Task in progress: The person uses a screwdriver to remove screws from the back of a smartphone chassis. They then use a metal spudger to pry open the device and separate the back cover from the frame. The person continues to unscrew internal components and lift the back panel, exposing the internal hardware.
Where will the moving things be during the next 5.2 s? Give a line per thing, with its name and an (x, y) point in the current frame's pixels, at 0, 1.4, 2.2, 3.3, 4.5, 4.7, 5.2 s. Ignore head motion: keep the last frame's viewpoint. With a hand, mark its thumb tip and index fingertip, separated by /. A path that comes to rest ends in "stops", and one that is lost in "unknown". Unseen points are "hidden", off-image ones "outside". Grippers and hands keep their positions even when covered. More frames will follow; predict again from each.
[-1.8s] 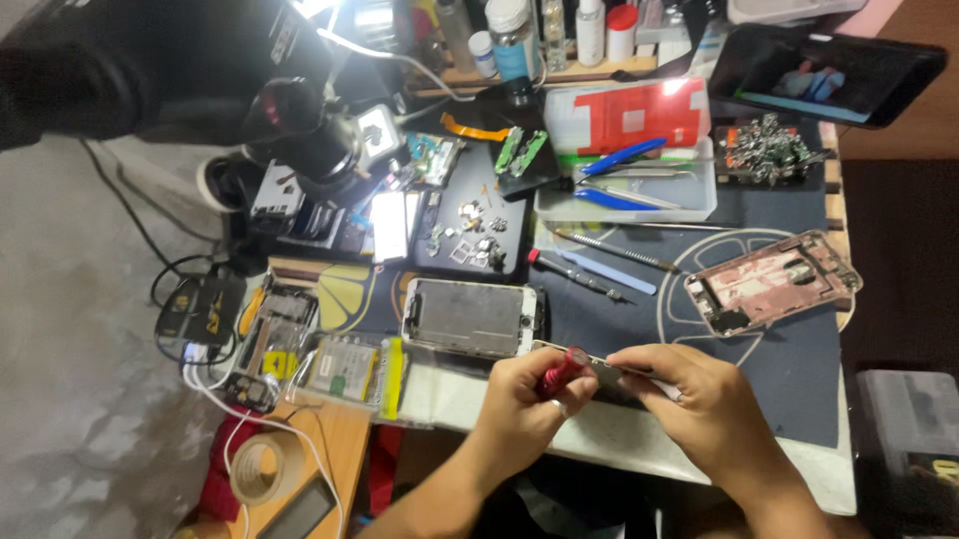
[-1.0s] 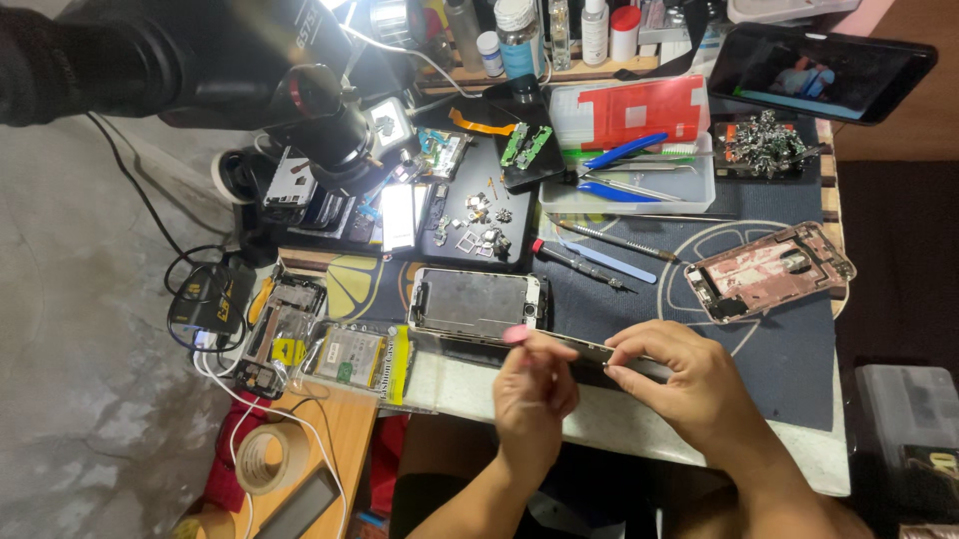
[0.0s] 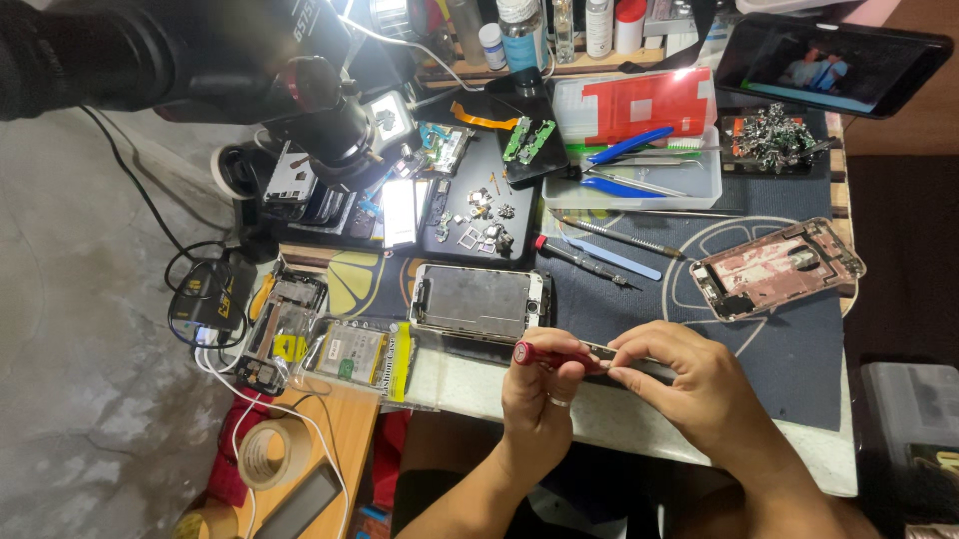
red-handled screwdriver: (554, 358) (483, 326) (506, 325) (570, 332) (591, 328) (585, 330) (587, 336)
left hand: (575, 364)/(576, 346) (495, 341)/(440, 313) (523, 339)/(472, 308) (580, 344)/(552, 311) (586, 337)/(586, 307) (590, 336)/(582, 304) (605, 349)/(588, 308)
right hand: (617, 374)/(623, 362) (637, 362)/(632, 339) (643, 364)/(633, 342) (635, 373)/(622, 352) stops

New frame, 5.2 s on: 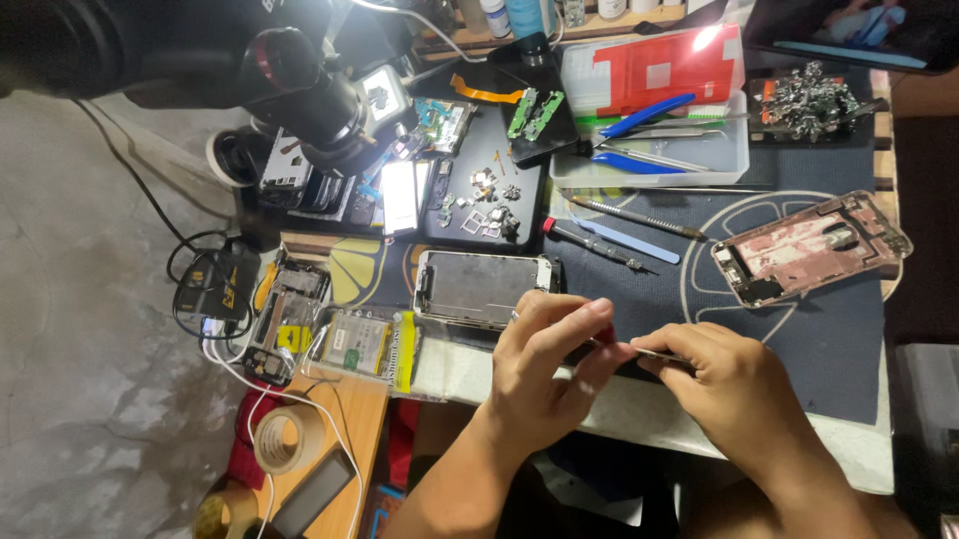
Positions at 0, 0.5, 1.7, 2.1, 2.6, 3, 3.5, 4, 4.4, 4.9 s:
red-handled screwdriver: (602, 331) (602, 330) (599, 328) (596, 328) (588, 321) (576, 325) (589, 330) (607, 335) stops
left hand: (623, 344)/(603, 301) (600, 337)/(599, 299) (607, 341)/(596, 299) (613, 342)/(589, 301) (605, 335)/(571, 292) (598, 336)/(554, 298) (607, 338)/(573, 304) (609, 346)/(602, 311) (613, 344)/(590, 314) (616, 345)/(600, 305)
right hand: (660, 366)/(638, 342) (658, 368)/(641, 345) (658, 371)/(642, 348) (657, 367)/(640, 347) (661, 367)/(641, 344) (654, 368)/(642, 348) (659, 369)/(642, 348) (655, 367)/(640, 346) (620, 362)/(618, 347) (618, 362)/(622, 344)

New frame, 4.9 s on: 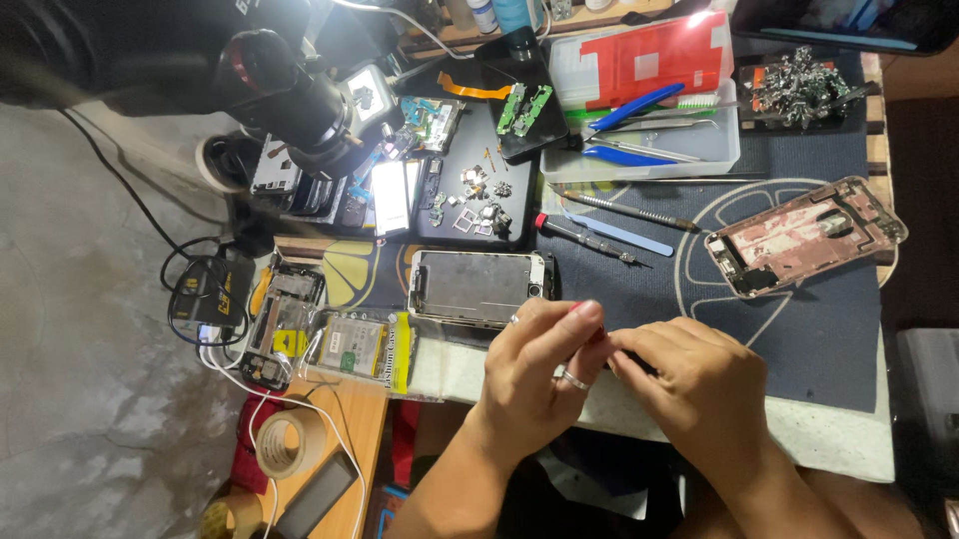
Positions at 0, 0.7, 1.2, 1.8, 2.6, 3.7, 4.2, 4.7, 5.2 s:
red-handled screwdriver: (595, 329) (599, 335) (591, 331) (592, 328) (589, 323) (615, 165) (631, 141) stops
slim dark screwdriver with red cap: (590, 241) (590, 241) (590, 241) (590, 241) (590, 241) (590, 241) (590, 241) (598, 251) (565, 270)
left hand: (610, 340)/(591, 300) (600, 345)/(590, 310) (603, 338)/(580, 303) (607, 334)/(580, 299) (605, 334)/(576, 296) (607, 172)/(615, 147) (619, 145)/(619, 138) (573, 233)/(568, 235) (529, 271)/(536, 239)

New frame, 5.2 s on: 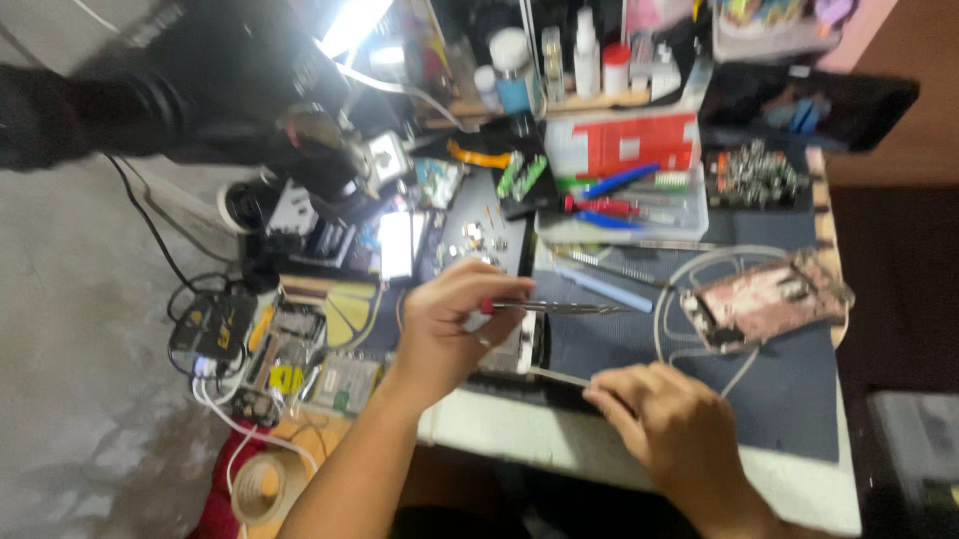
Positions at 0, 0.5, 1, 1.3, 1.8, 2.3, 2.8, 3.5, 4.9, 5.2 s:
slim dark screwdriver with red cap: (548, 307) (539, 372) (554, 361) (555, 360) (566, 360) (569, 359) (570, 357) (560, 356) (574, 349) (577, 352)
left hand: (518, 312)/(526, 284) (545, 379)/(522, 362) (566, 367)/(548, 351) (571, 368)/(550, 348) (575, 377)/(569, 350) (572, 372)/(572, 349) (585, 374)/(574, 345) (580, 368)/(563, 344) (583, 372)/(571, 338) (562, 375)/(579, 342)

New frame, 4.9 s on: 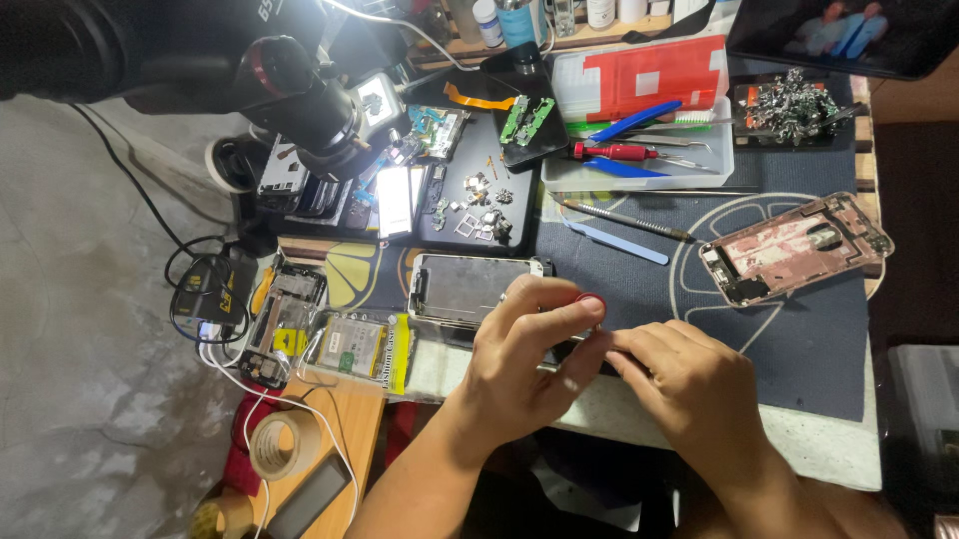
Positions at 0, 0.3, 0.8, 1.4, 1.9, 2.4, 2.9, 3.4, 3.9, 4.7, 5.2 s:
slim dark screwdriver with red cap: (593, 314) (598, 318) (590, 314) (589, 312) (593, 316) (589, 315) (566, 318) (539, 300) (552, 304) (607, 327) (624, 331)
thin phone screen panel: (607, 355) (603, 351) (603, 351) (606, 350) (607, 351) (605, 350) (604, 344) (602, 342) (605, 345) (633, 338) (637, 345)
left hand: (601, 337)/(589, 301) (577, 341)/(598, 304) (592, 323)/(582, 292) (605, 325)/(583, 295) (607, 333)/(585, 299) (602, 327)/(579, 294) (581, 322)/(533, 293) (533, 291)/(486, 263) (551, 295)/(504, 268) (611, 337)/(573, 321) (634, 335)/(604, 319)
right hand: (614, 356)/(617, 339) (613, 356)/(616, 342) (613, 357)/(614, 342) (612, 354)/(616, 338) (614, 355)/(617, 339) (611, 355)/(615, 341) (610, 355)/(613, 338) (604, 354)/(613, 331) (607, 351)/(621, 338) (659, 350)/(649, 327) (650, 355)/(643, 339)

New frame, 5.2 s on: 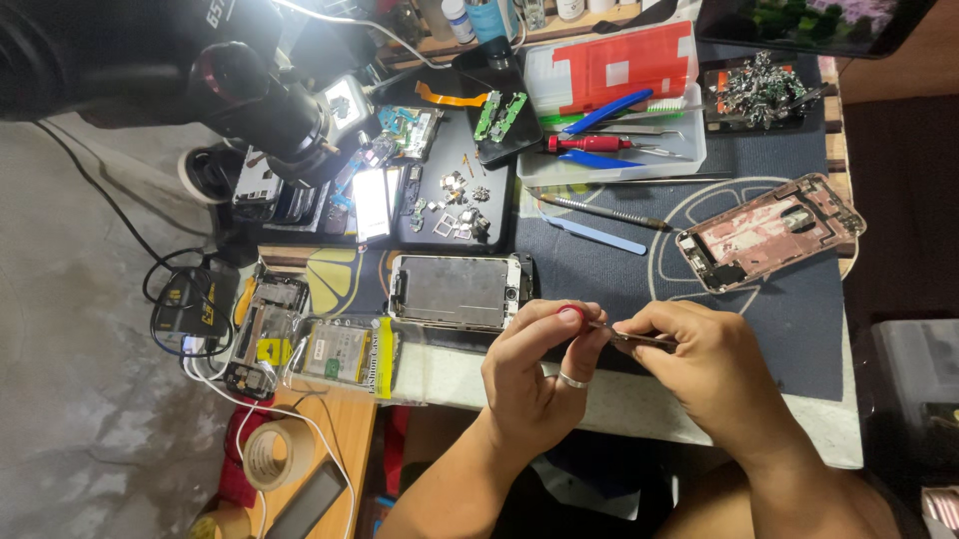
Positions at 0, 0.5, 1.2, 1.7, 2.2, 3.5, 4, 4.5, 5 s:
slim dark screwdriver with red cap: (592, 323) (620, 332) (582, 315) (608, 326) (634, 328) (672, 335) (681, 339) (688, 336) (679, 334)
thin phone screen panel: (614, 337) (628, 335) (613, 340) (619, 344) (629, 341) (572, 330) (570, 331) (570, 329) (552, 326)
left hand: (603, 328)/(569, 313) (609, 340)/(610, 323) (587, 327)/(554, 293) (612, 334)/(593, 306) (646, 345)/(624, 318) (661, 356)/(681, 329) (667, 361)/(691, 332) (658, 369)/(711, 332) (677, 353)/(703, 320)
right hand: (628, 346)/(621, 331) (641, 350)/(633, 331) (661, 362)/(627, 327) (666, 366)/(629, 334) (657, 364)/(644, 346) (650, 354)/(660, 350) stops

